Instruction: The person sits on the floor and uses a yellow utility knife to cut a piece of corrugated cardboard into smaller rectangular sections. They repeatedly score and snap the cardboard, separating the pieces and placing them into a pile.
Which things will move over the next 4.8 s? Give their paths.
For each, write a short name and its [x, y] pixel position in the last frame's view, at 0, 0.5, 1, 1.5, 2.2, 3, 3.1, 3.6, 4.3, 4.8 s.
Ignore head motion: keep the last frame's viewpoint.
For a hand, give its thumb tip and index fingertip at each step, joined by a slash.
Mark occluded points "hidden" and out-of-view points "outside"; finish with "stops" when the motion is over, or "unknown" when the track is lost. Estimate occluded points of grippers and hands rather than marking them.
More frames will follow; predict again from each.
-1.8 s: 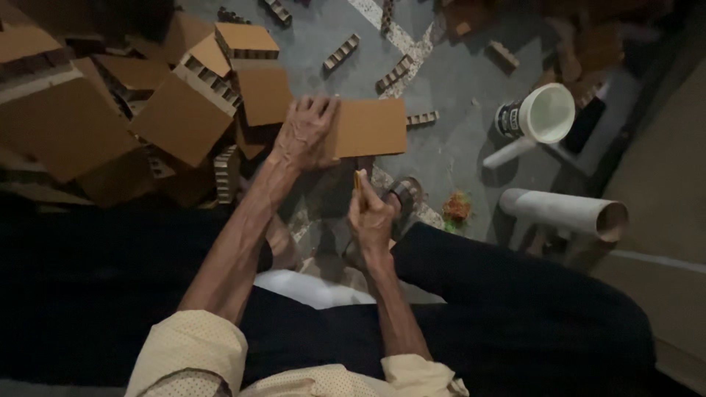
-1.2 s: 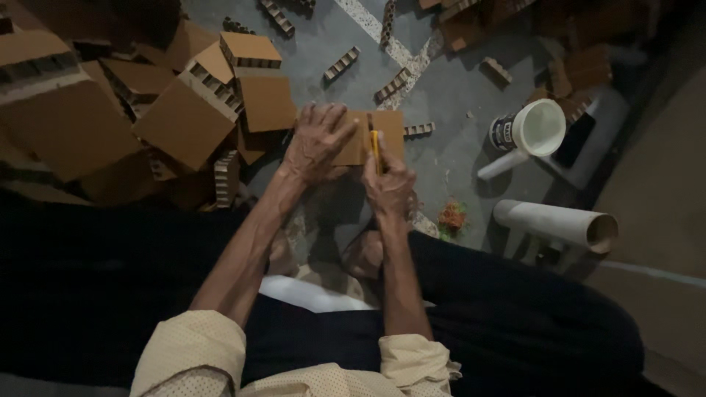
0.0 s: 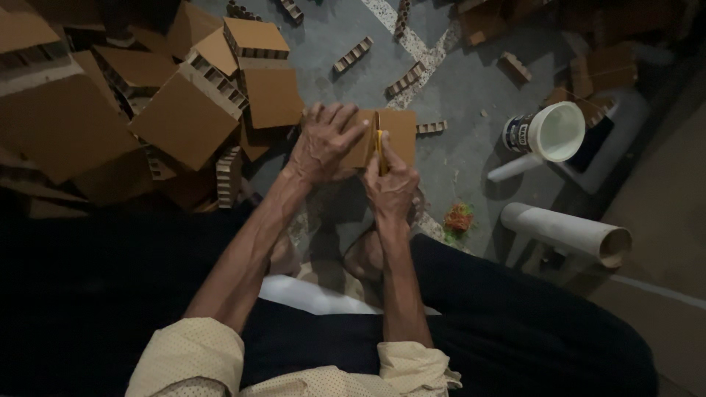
yellow utility knife: [379, 148] [379, 133] [379, 152] [378, 175] [377, 194] [389, 207] [386, 190] [385, 151] [382, 151] [377, 187]
right hand: [380, 157]/[388, 133] [383, 140]/[381, 121] [378, 165]/[384, 141] [377, 184]/[381, 160] [378, 208]/[381, 184] [391, 186]/[381, 178] [390, 175]/[387, 160] [382, 165]/[395, 138] [381, 164]/[384, 145] [373, 206]/[381, 181]

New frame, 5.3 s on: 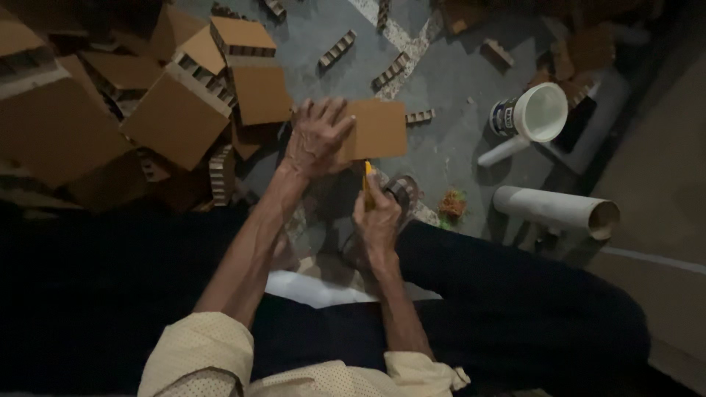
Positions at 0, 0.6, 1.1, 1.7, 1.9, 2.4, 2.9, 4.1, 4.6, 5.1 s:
yellow utility knife: [367, 184] [431, 185] [401, 189] [410, 171] [407, 174] [455, 156] [422, 175] [441, 168] [421, 154] [418, 150]
brown honeycomb cardboard block: [353, 130] [378, 145] [374, 173] [365, 168] [356, 184] [345, 182] [173, 68] [67, 108] stops
brown honeycomb cardboard block: hidden hidden [365, 131] [365, 131] [365, 131] [365, 131] [365, 131] [385, 150] [356, 136] [355, 137]
left hand: [344, 161]/[351, 118] [364, 186]/[374, 112] [390, 146]/[373, 136] [390, 152]/[377, 152] [374, 186]/[382, 163] [351, 185]/[368, 139] [166, 105]/[122, 33] [343, 141]/[343, 116] [332, 177]/[333, 101] [337, 184]/[332, 102]
right hand: [365, 194]/[373, 171] [433, 153]/[423, 163] [411, 160]/[397, 160] [384, 160]/[398, 149] [391, 159]/[399, 161] [447, 138]/[452, 151] [403, 155]/[413, 150] [434, 149]/[438, 136] [407, 140]/[413, 140] [403, 143]/[423, 131]

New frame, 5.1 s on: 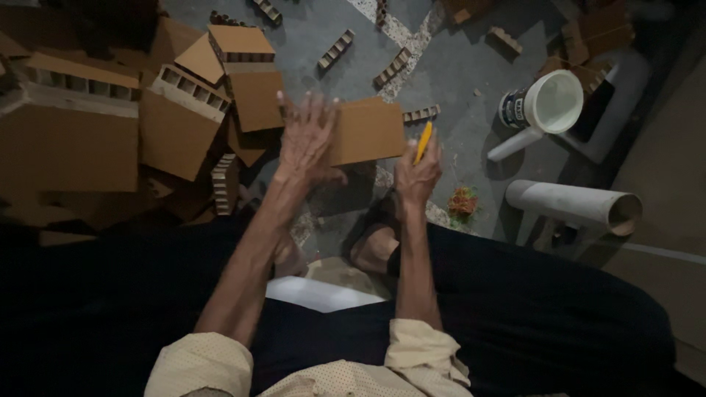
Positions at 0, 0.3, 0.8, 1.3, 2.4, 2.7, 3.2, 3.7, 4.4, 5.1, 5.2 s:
yellow utility knife: [424, 143] [361, 130] [356, 132] [357, 156] [361, 138] [361, 138] [363, 141] [362, 141] [362, 129] [365, 175] [364, 176]
brown honeycomb cardboard block: [353, 135] [350, 133] [344, 132] [344, 132] [340, 138] [338, 134] [339, 133] [337, 130] [339, 129] [339, 135] [338, 134]
left hand: [343, 182]/[334, 100] [337, 165]/[335, 102] [334, 157]/[334, 102] [329, 166]/[334, 102] [341, 162]/[346, 121] [340, 166]/[345, 121] [340, 168]/[346, 120] [343, 168]/[346, 120] [338, 158]/[347, 121] [334, 164]/[345, 121] [337, 165]/[344, 121]
right hand: [408, 137]/[428, 123] [364, 137]/[368, 114] [358, 135]/[360, 115] [362, 160]/[356, 142] [363, 150]/[366, 121] [364, 152]/[366, 123] [365, 153]/[368, 124] [364, 152]/[366, 123] [364, 135]/[360, 120] [368, 184]/[365, 157] [368, 188]/[364, 163]

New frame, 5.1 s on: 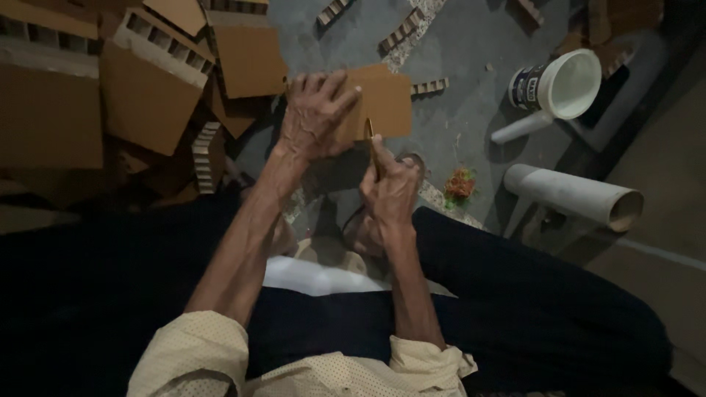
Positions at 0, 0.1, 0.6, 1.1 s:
yellow utility knife: [374, 152] [374, 153] [383, 186] [373, 112]
left hand: [339, 136]/[355, 90] [342, 138]/[355, 90] [344, 133]/[354, 97] [346, 143]/[349, 106]
right hand: [377, 162]/[375, 132] [377, 166]/[375, 139] [384, 187]/[383, 162] [374, 123]/[379, 91]

